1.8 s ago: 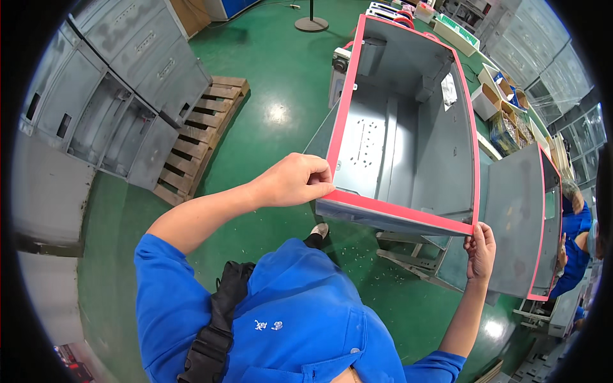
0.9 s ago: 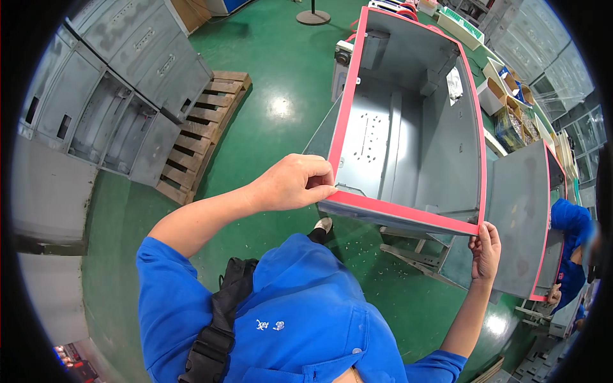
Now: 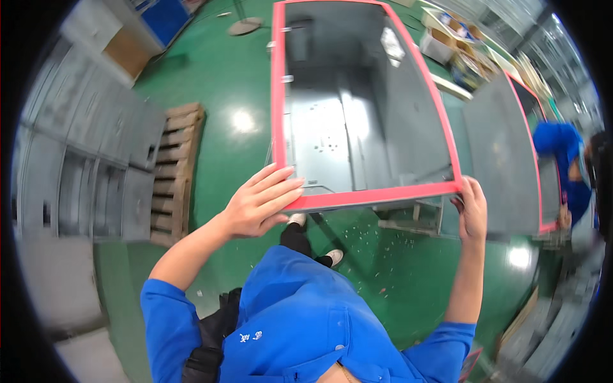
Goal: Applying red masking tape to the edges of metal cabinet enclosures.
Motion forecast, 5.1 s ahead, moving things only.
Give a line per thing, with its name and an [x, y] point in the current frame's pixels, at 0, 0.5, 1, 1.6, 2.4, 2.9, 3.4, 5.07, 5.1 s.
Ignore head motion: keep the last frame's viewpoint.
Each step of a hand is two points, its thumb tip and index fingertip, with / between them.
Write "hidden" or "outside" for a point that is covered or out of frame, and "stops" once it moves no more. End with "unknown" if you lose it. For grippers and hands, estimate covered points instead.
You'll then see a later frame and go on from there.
gray metal cabinet enclosure with red-taped edges: [356, 110] [356, 110] [356, 110] [356, 110] [356, 110] [356, 110] [356, 110] [355, 82] [355, 83]
left hand: [289, 217]/[299, 191] [287, 212]/[302, 212] [274, 216]/[297, 213] [391, 188]/[400, 195] [386, 201]/[402, 205] [376, 190]/[397, 177] [279, 216]/[308, 212] [280, 28]/[289, 14] [281, 31]/[290, 18]
right hand: [465, 181]/[459, 178] [471, 190]/[465, 191] [471, 188]/[463, 194] [438, 222]/[433, 214] [414, 217]/[425, 194] [386, 224]/[399, 196] [431, 214]/[447, 188] [447, 199]/[472, 218] [441, 202]/[467, 218]

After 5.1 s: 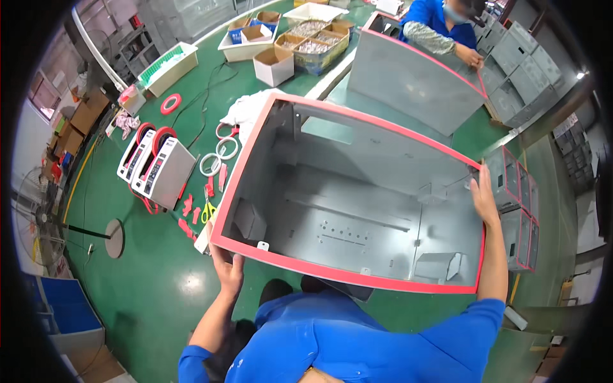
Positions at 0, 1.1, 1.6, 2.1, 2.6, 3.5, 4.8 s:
gray metal cabinet enclosure with red-taped edges: [351, 197] [359, 164] [378, 175] [385, 137] [395, 117] hidden hidden
left hand: [241, 252]/[209, 225] [274, 215]/[250, 173] [301, 217]/[276, 174] [315, 141]/[297, 108] [338, 146]/[324, 130] [273, 367]/[267, 364] unknown
right hand: [473, 182]/[482, 166] [489, 265]/[491, 248] [492, 259]/[501, 248] [491, 217]/[501, 208] [491, 159]/[493, 153] [262, 269]/[258, 262] outside

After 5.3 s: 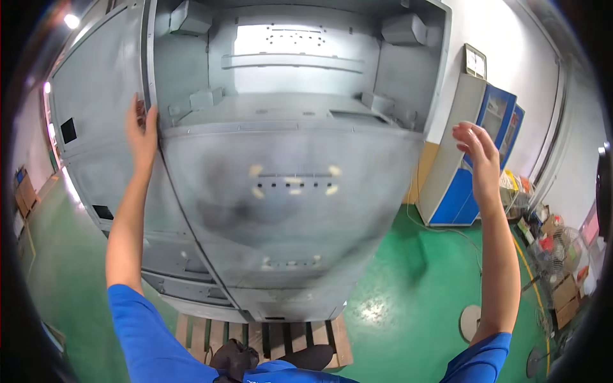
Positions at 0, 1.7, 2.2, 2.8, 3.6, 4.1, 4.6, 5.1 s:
plain gray metal cabinet enclosure: [297, 65] [292, 65] [330, 58] [319, 75] [324, 102] [437, 225] outside hidden
left hand: [153, 108]/[138, 95] [171, 94]/[159, 92] [137, 101]/[133, 99] [116, 92]/[111, 95] [149, 61]/[144, 69] unknown
right hand: [470, 132]/[460, 125] [482, 43]/[479, 40] [477, 23]/[467, 22] [437, 93]/[426, 91] [455, 175]/[443, 172] [456, 372]/[451, 360] outside unknown

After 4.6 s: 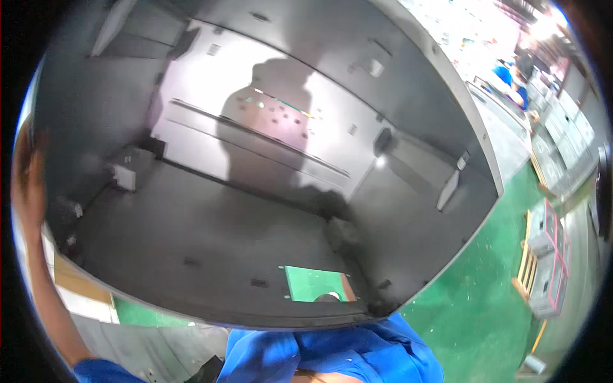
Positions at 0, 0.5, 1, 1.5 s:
plain gray metal cabinet enclosure: [263, 172] [434, 174] [448, 179] [446, 154]
right hand: [383, 275]/[370, 271] [435, 289]/[425, 282] [461, 268]/[452, 263] [471, 239]/[462, 233]

